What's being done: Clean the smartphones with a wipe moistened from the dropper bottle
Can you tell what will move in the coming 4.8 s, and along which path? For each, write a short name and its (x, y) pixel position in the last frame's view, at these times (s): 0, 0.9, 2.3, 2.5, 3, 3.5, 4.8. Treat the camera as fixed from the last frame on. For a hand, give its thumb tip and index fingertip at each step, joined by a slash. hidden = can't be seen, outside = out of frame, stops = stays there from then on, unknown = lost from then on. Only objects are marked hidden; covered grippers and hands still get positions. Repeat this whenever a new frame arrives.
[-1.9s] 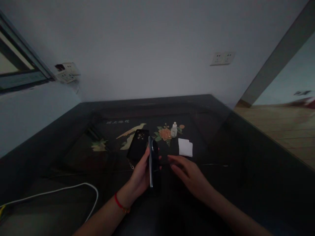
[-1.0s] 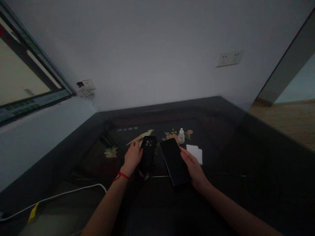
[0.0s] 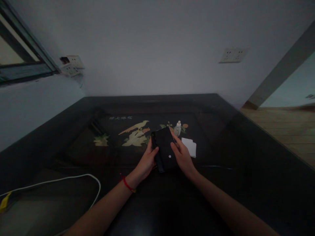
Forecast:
black smartphone: (166, 149) (163, 149) (158, 147) (159, 146) (166, 153) (162, 151) (164, 144)
black phone case with charm: (156, 152) (162, 151) (158, 148) (159, 148) (166, 154) (162, 152) (164, 145)
left hand: (159, 146)/(154, 135) (165, 151)/(153, 136) (159, 146)/(151, 132) (159, 146)/(151, 131) (166, 156)/(163, 137) (163, 148)/(155, 134) (156, 139)/(152, 130)
right hand: (171, 142)/(172, 132) (170, 142)/(169, 133) (168, 164)/(168, 163) (168, 163)/(170, 163) (171, 134)/(166, 134) (171, 137)/(170, 131) (186, 141)/(182, 135)

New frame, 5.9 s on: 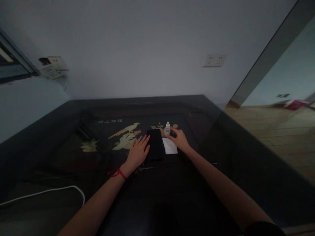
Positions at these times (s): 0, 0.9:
right hand: (168, 135)/(169, 129) (171, 147)/(169, 142)

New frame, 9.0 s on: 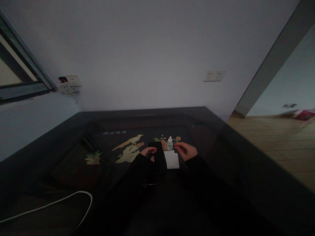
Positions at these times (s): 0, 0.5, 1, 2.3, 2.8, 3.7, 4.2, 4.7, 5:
black smartphone: (157, 157) hidden hidden hidden hidden (156, 154) (150, 157) (158, 179) (154, 169)
black phone case with charm: (157, 159) hidden hidden hidden hidden (156, 156) (150, 158) (158, 181) (154, 171)
right hand: (175, 147)/(172, 145) (167, 138)/(168, 136) (169, 138)/(169, 138) (178, 136)/(177, 137) (168, 136)/(169, 135) (161, 160)/(163, 157) (166, 157)/(165, 157) (173, 163)/(169, 158) (172, 166)/(169, 158)

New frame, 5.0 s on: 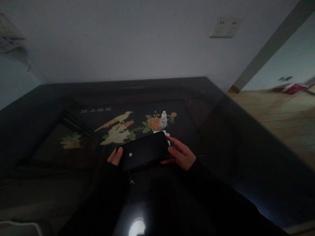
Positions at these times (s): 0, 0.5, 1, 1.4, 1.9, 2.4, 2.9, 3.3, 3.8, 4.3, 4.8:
black smartphone: (145, 151) (140, 155) (139, 155) (137, 156) (140, 158) (140, 160) (140, 162) (140, 162) (137, 160) (144, 152) (140, 161)
black phone case with charm: (145, 153) (140, 155) (139, 155) (138, 155) (140, 157) (140, 159) (140, 160) (140, 161) (137, 158) (143, 149) (132, 155)
left hand: (122, 146)/(128, 146) (118, 147)/(122, 148) (116, 146)/(121, 147) (115, 144)/(118, 146) (118, 145)/(121, 150) (120, 148)/(121, 152) (119, 147)/(121, 153) (118, 148)/(119, 153) (115, 145)/(117, 150) (125, 156)/(133, 142) (128, 178)/(135, 157)
right hand: (168, 148)/(164, 138) (166, 164)/(159, 148) (166, 167)/(158, 149) (164, 169)/(156, 148) (168, 159)/(157, 146) (170, 161)/(159, 153) (169, 164)/(157, 154) (168, 167)/(156, 155) (166, 158)/(159, 148) (168, 140)/(167, 130) (153, 134)/(156, 132)

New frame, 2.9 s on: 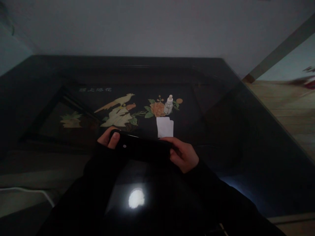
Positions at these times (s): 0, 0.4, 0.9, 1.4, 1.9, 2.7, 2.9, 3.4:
black smartphone: (141, 148) (141, 149) (138, 146) (146, 139) (141, 148) (109, 124) (136, 122) (143, 125)
black phone case with charm: (141, 147) (141, 147) (138, 144) (145, 136) (132, 143) (110, 127) (118, 129) (125, 123)
left hand: (119, 132)/(121, 138) (118, 132)/(119, 137) (114, 129)/(117, 134) (125, 142)/(134, 127) (128, 166)/(136, 144) (111, 132)/(106, 120) (112, 128)/(114, 118) (115, 128)/(119, 116)
right hand: (171, 153)/(159, 141) (169, 155)/(158, 143) (169, 147)/(162, 136) (173, 129)/(172, 118) (156, 121)/(159, 119) (89, 88)/(112, 84) (115, 90)/(128, 84) (137, 105)/(141, 101)

